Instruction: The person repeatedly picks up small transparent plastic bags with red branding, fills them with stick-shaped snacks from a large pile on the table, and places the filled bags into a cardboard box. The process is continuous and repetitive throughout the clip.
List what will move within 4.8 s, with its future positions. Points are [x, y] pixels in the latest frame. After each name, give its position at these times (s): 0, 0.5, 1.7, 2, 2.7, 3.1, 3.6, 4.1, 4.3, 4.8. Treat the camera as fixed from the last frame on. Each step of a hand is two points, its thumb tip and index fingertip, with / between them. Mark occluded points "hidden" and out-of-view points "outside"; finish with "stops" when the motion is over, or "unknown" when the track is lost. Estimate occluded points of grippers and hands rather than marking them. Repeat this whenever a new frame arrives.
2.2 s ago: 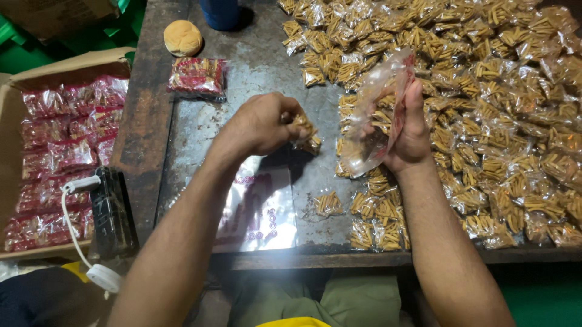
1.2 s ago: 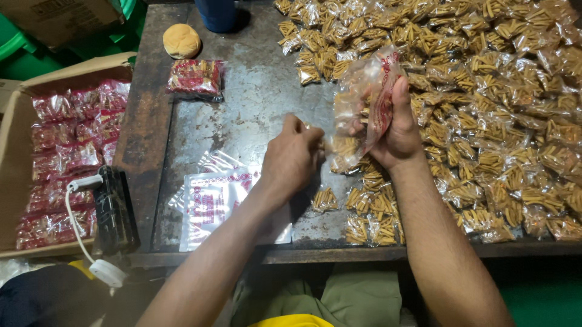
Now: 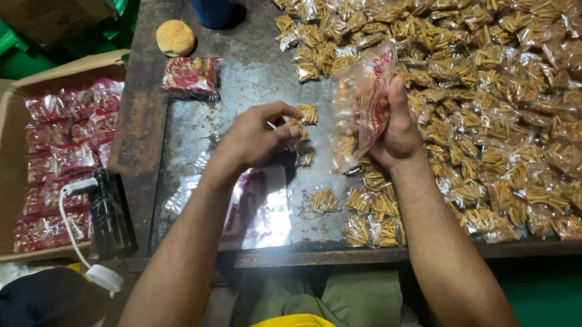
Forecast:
clear plastic bag with red print: [364, 107] [368, 106] [374, 103] [372, 104] [369, 95] [355, 109] [344, 109] [354, 115] stops
bunch of small snack stick packets: [296, 138] [307, 155] [311, 118] [311, 124] [321, 123] [342, 122] hidden hidden hidden hidden
left hand: [298, 135]/[303, 121] [307, 168]/[313, 146] [314, 126]/[315, 109] [314, 137]/[314, 116] [322, 144]/[320, 88] [332, 138]/[333, 92] [331, 114]/[330, 97] [336, 116]/[339, 110] [340, 112]/[347, 102] [322, 108]/[337, 109]
right hand: [400, 68]/[356, 89] [401, 67]/[358, 84] [417, 72]/[372, 85] [414, 73]/[369, 86] [403, 76]/[353, 73] [386, 86]/[344, 82] [377, 87]/[334, 104] [388, 97]/[335, 100] [384, 105]/[344, 94] [381, 108]/[343, 91]

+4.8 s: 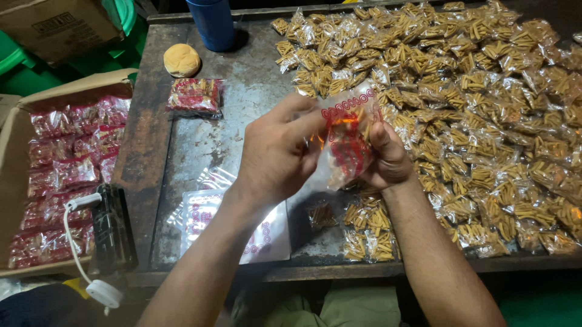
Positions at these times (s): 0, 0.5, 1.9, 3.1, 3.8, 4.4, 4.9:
clear plastic bag with red print: [347, 134] [345, 132] [397, 107] [371, 119] [372, 117] [366, 122] [371, 122]
bunch of small snack stick packets: [320, 216] [320, 216] [320, 206] [319, 213] [329, 185] [320, 174] [328, 175]
left hand: [320, 129]/[334, 129] [331, 121]/[332, 126] [323, 207]/[328, 178] [317, 221]/[326, 210] [333, 197]/[337, 182] [341, 188]/[315, 156] [335, 190]/[328, 168]
right hand: [374, 129]/[339, 112] [362, 137]/[334, 116] [432, 96]/[387, 103] [418, 95]/[364, 107] stops

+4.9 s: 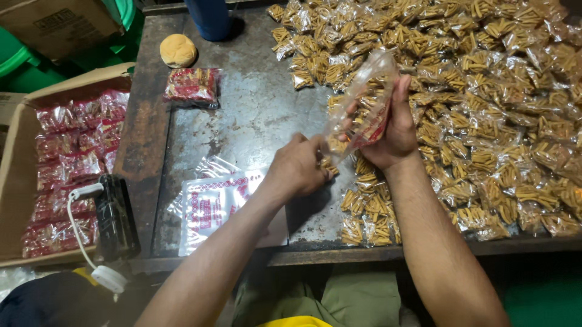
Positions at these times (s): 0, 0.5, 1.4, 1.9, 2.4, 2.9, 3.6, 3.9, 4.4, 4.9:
clear plastic bag with red print: [366, 107] [366, 112] [351, 118] [345, 129] [345, 138] [378, 108] [387, 101] [389, 99] [379, 109] [373, 109]
bunch of small snack stick packets: [326, 163] [313, 165] [330, 137] hidden hidden hidden hidden hidden hidden hidden
bunch of small snack stick packets: hidden hidden hidden hidden hidden [331, 140] [329, 132] [340, 145] [325, 165] [340, 164]
left hand: [333, 178]/[325, 157] [309, 177]/[310, 157] [329, 157]/[333, 114] [332, 160]/[328, 151] [321, 170]/[335, 151] [313, 94]/[314, 90] [324, 141]/[322, 128] [338, 157]/[343, 150] [328, 157]/[321, 151] [352, 168]/[336, 150]
right hand: [409, 79]/[357, 93] [407, 90]/[348, 93] [378, 104]/[330, 97] [369, 110]/[345, 107] [372, 115]/[342, 115] [422, 85]/[381, 78] [438, 76]/[385, 68] [435, 82]/[388, 66] [427, 83]/[377, 72] [420, 83]/[375, 69]

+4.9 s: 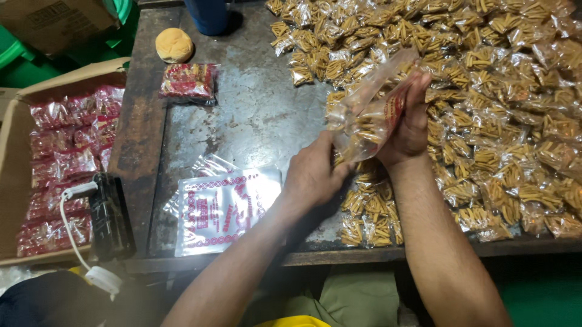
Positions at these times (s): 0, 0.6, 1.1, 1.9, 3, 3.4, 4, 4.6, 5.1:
clear plastic bag with red print: [375, 107] [389, 118] [366, 131] [360, 116] [374, 105] [365, 123] [339, 126] [316, 212] [321, 233]
bunch of small snack stick packets: [340, 163] [309, 157] [357, 138] hidden hidden hidden hidden hidden hidden
small snack stick packet: [335, 123] [335, 123] hidden hidden [311, 103] hidden hidden hidden hidden
left hand: [352, 168]/[336, 149] [315, 171]/[311, 155] [355, 151]/[354, 118] [359, 150]/[365, 121] [311, 123]/[310, 90] [359, 122]/[365, 99] [318, 199]/[276, 120] [313, 198]/[311, 198] [311, 222]/[306, 236]
right hand: [423, 81]/[377, 66] [417, 96]/[364, 76] [404, 98]/[351, 90] [392, 98]/[335, 92] [417, 84]/[367, 73] [398, 100]/[348, 97] [374, 139]/[340, 101] [334, 193]/[329, 197] [331, 213]/[332, 232]

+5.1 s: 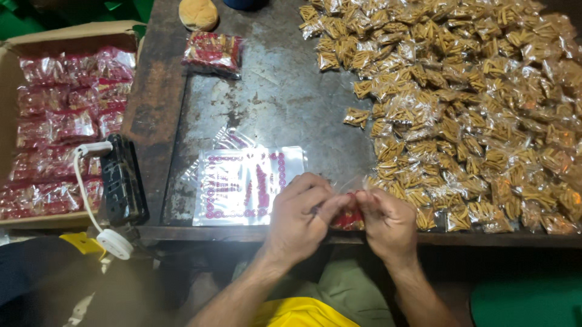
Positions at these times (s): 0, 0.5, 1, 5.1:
clear plastic bag with red print: [347, 209] [348, 212] [348, 215] outside
left hand: [346, 196]/[335, 211] [325, 184]/[330, 172] [309, 168]/[312, 160] outside/[23, 125]
right hand: [357, 192]/[354, 211] [372, 190]/[381, 156] [356, 240]/[357, 202] unknown

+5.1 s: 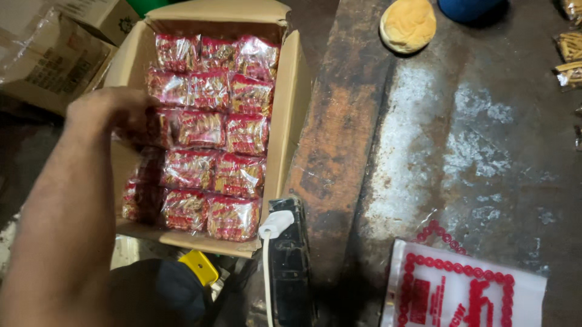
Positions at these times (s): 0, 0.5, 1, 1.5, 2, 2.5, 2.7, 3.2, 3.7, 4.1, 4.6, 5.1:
clear plastic bag with red print: [147, 127] [185, 140] stops
clear plastic bag with red print: hidden hidden [436, 286] [475, 269] [449, 235] [493, 204] outside outside outside outside outside outside
left hand: [133, 126]/[157, 126] [176, 98]/[166, 72] [212, 89]/[190, 58] outside [532, 242]/[540, 237] outside outside outside outside outside outside outside

